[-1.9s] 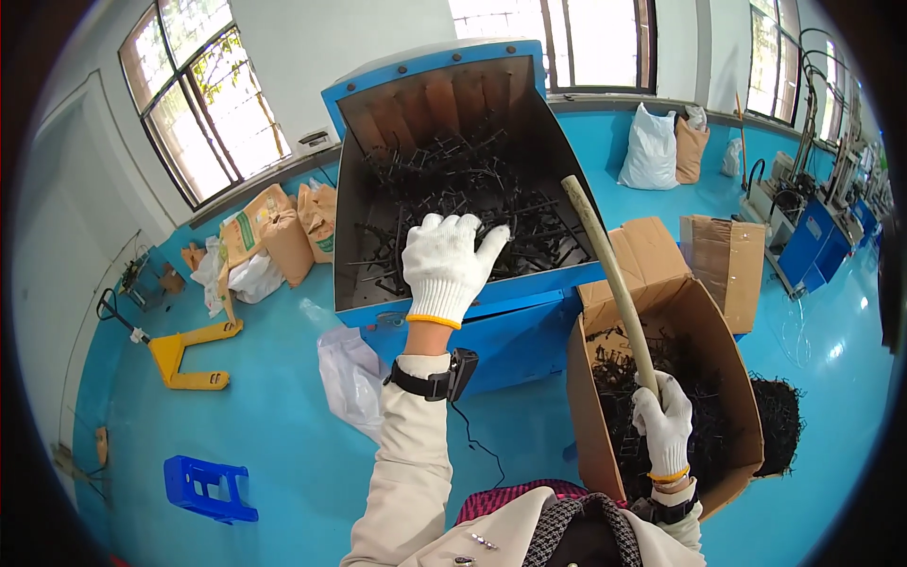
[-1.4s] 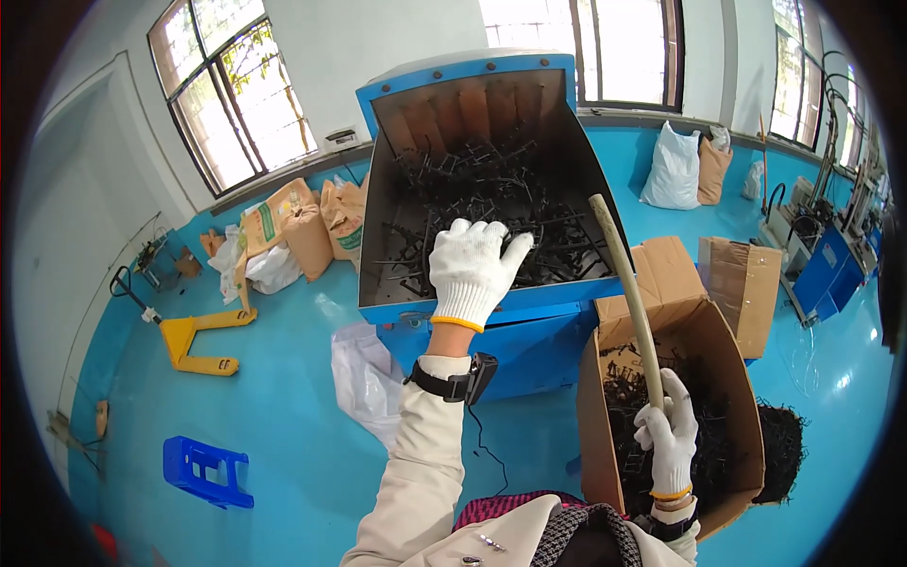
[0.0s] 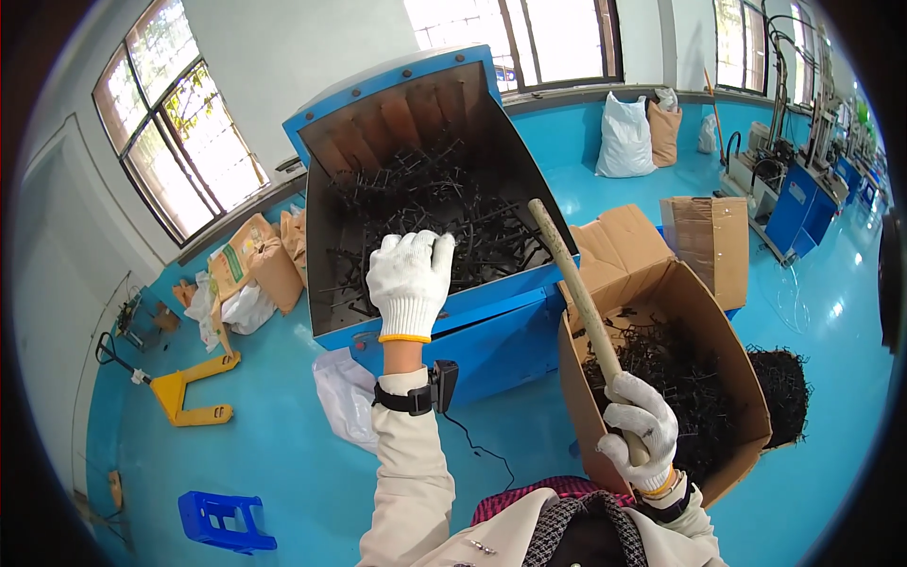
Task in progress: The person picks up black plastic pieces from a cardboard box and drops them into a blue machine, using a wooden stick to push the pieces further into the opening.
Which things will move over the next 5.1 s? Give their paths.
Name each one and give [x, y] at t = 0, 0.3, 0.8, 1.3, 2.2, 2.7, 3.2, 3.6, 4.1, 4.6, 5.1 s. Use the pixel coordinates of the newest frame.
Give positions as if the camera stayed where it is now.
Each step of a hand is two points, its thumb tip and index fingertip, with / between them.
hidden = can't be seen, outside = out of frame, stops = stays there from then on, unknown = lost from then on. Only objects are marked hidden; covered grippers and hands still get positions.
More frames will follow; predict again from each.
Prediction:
long wooden stick: [592, 323] [597, 306] [566, 191] [524, 146] [512, 176] [547, 231] [552, 273] [558, 282] [475, 325] [572, 300] [539, 289]
bunch of black plastic pieces: [442, 249] [440, 249] [444, 248] [426, 258] [429, 255] [432, 255] [456, 234] [429, 236] [422, 245] [430, 249] [434, 257]
left hand: [447, 238]/[432, 248] [447, 235]/[432, 248] [454, 236]/[439, 248] [451, 239]/[439, 252] [453, 238]/[441, 250] [448, 238]/[436, 251] [445, 238]/[436, 251] [421, 231]/[407, 235] [432, 236]/[422, 252] [436, 234]/[423, 253] [441, 237]/[428, 252]
right hand: [589, 445]/[612, 419] [620, 419]/[633, 399] [602, 199]/[590, 197] [567, 142]/[552, 144] [588, 197]/[565, 187] [615, 284]/[594, 269] [569, 358]/[574, 346] [549, 354]/[556, 337] [506, 483]/[498, 462] [541, 462]/[533, 437] [551, 382]/[544, 371]

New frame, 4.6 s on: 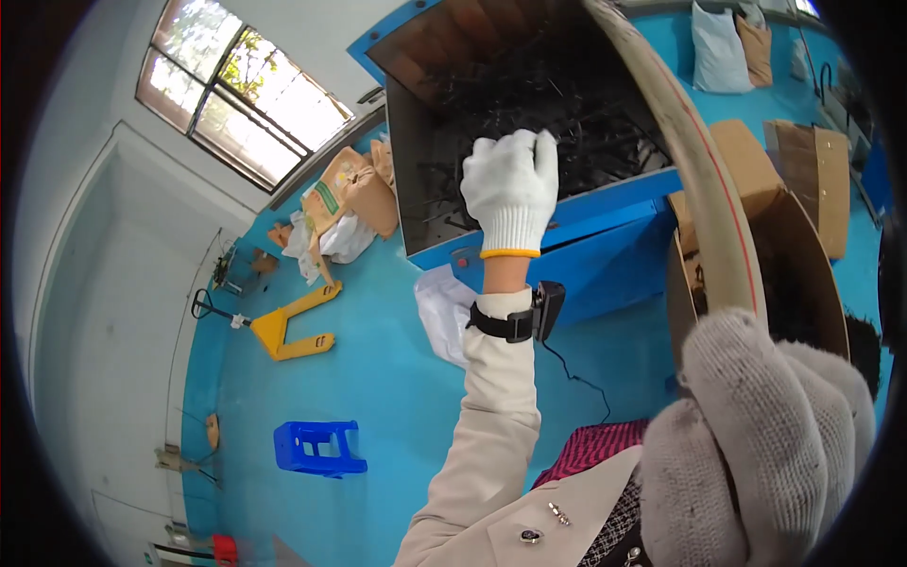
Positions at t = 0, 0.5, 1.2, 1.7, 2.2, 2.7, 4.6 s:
long wooden stick: [716, 213] [664, 198] [667, 195] [668, 199] [669, 198] [669, 198] outside
right hand: [654, 430]/[655, 404] [672, 318]/[668, 304] [706, 289]/[695, 270] [708, 291]/[696, 273] [706, 289]/[697, 271] [706, 290]/[697, 271] outside

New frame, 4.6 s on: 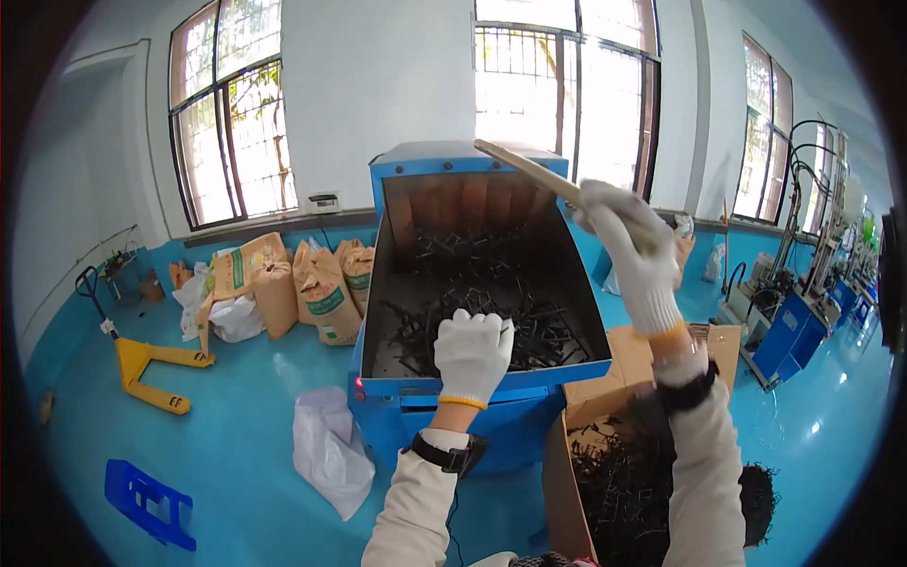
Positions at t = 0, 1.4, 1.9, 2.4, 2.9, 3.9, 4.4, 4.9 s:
long wooden stick: [564, 189] [498, 136] [476, 119] [443, 117] [505, 114] [505, 239] [547, 227] [571, 264]
right hand: [600, 221]/[592, 206] [492, 123]/[498, 130] [480, 103]/[484, 114] [437, 105]/[445, 111] [519, 98]/[520, 100] [514, 236]/[513, 233] [555, 211]/[556, 210] [587, 257]/[582, 254]

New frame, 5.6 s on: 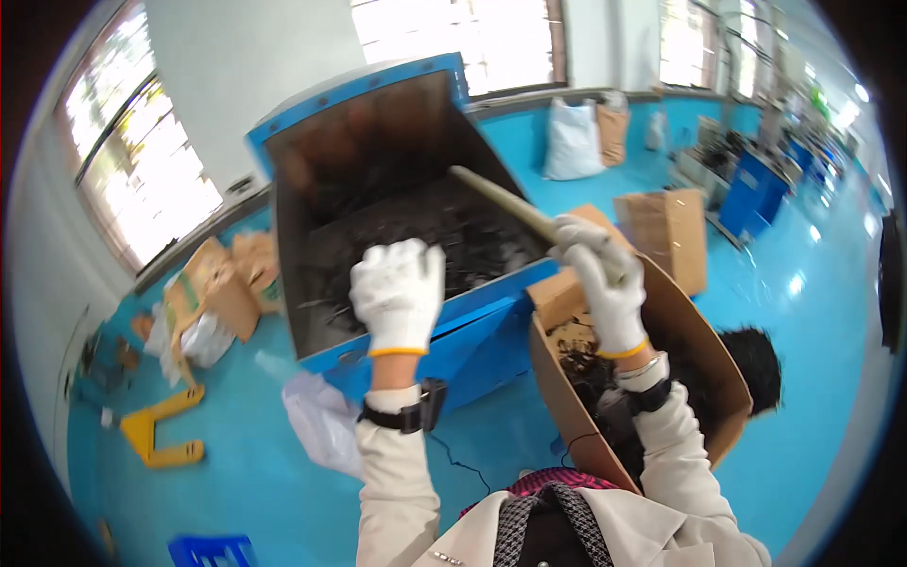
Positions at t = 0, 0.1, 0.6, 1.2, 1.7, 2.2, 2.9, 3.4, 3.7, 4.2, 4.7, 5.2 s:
long wooden stick: [536, 220] [546, 238] [558, 298] [565, 300] [562, 298] [571, 298] [558, 291] [529, 220] [473, 189] [449, 152] [439, 175] [424, 159]
bunch of black plastic pieces: [418, 259] [427, 251] [409, 242] hidden hidden [400, 243] [408, 264] [398, 267] stops
left hand: [432, 250]/[416, 265] [430, 251]/[413, 267] [409, 242]/[387, 250] [401, 244]/[371, 242] [395, 241]/[365, 242] [395, 247]/[374, 253] [424, 245]/[411, 263] [435, 250]/[420, 267] stops
right hand: [574, 253]/[559, 241] [572, 293]/[565, 278] [560, 361]/[561, 347] [562, 361]/[565, 347] [560, 361]/[561, 349] [570, 367]/[579, 350] [607, 362]/[595, 348] [595, 245]/[574, 231] [505, 184]/[496, 182] [468, 142]/[465, 141] [446, 153]/[446, 156] [438, 151]/[436, 148]

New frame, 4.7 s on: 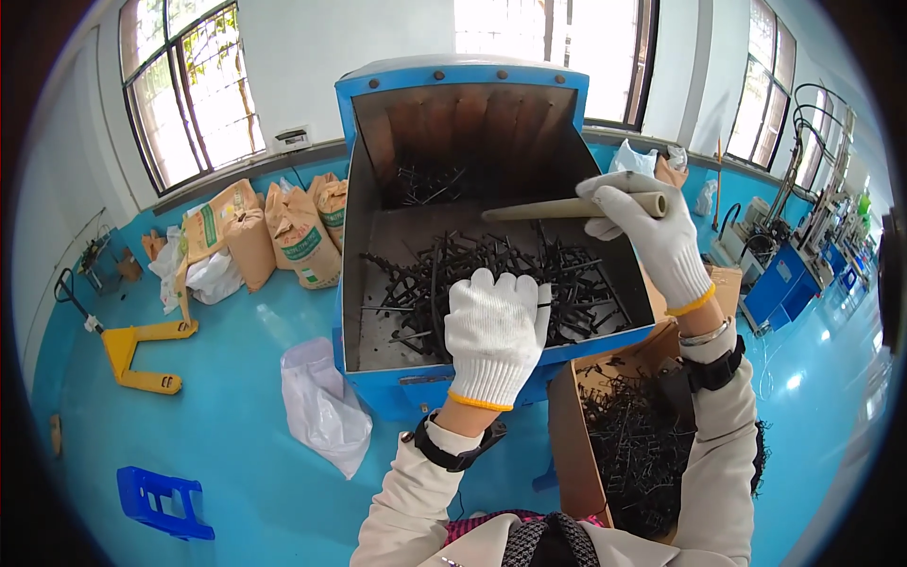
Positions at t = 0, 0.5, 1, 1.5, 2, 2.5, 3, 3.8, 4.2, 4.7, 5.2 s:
long wooden stick: [572, 208] [554, 182] [490, 180] [576, 164] [699, 323] [574, 251] [638, 217] [555, 273] [742, 285] [709, 532] [693, 518]
bunch of black plastic pieces: [490, 286] [488, 285] [483, 285] [487, 284] [498, 292] [469, 240] [463, 215] [450, 200] [457, 196] stops
left hand: [539, 289]/[520, 301] [537, 291]/[519, 303] [548, 290]/[527, 303] [543, 287]/[527, 286] [453, 338]/[450, 331] [473, 330]/[463, 332] [500, 354]/[479, 357] [503, 357]/[477, 365] [469, 344]/[450, 342] [556, 431]/[557, 406] [615, 470]/[613, 420]
right hand: [592, 190]/[582, 190] [576, 181]/[568, 174] [497, 173]/[496, 172] [610, 163]/[595, 155] [863, 302]/[831, 314] [610, 277]/[596, 262] [685, 245]/[667, 229] [594, 285]/[582, 270] [790, 347]/[776, 324] [733, 546]/[727, 540] [704, 535]/[700, 527]

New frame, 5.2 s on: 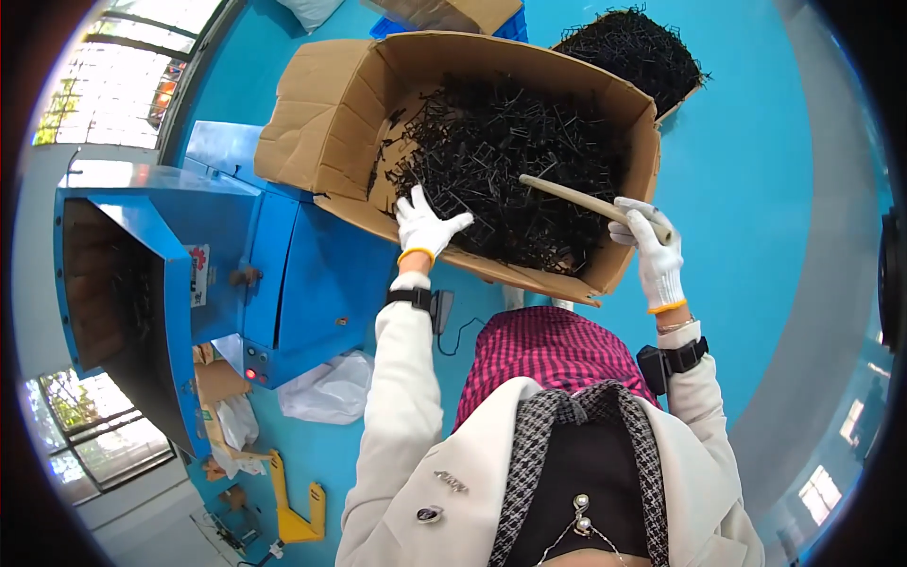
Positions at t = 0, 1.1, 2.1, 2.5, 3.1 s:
long wooden stick: [595, 204] [571, 202] [536, 213] [592, 238] [564, 219]
bunch of black plastic pieces: [453, 177] [453, 175] [448, 166] [423, 155] [420, 111]
left hand: [468, 220]/[414, 187] [479, 197]/[422, 180] [446, 197]/[414, 176] [394, 145]/[374, 126] [377, 86]/[355, 67]
right hand: [636, 213]/[622, 204] [604, 222]/[595, 212] [560, 240]/[555, 234] [606, 251]/[601, 246] [566, 232]/[563, 227]

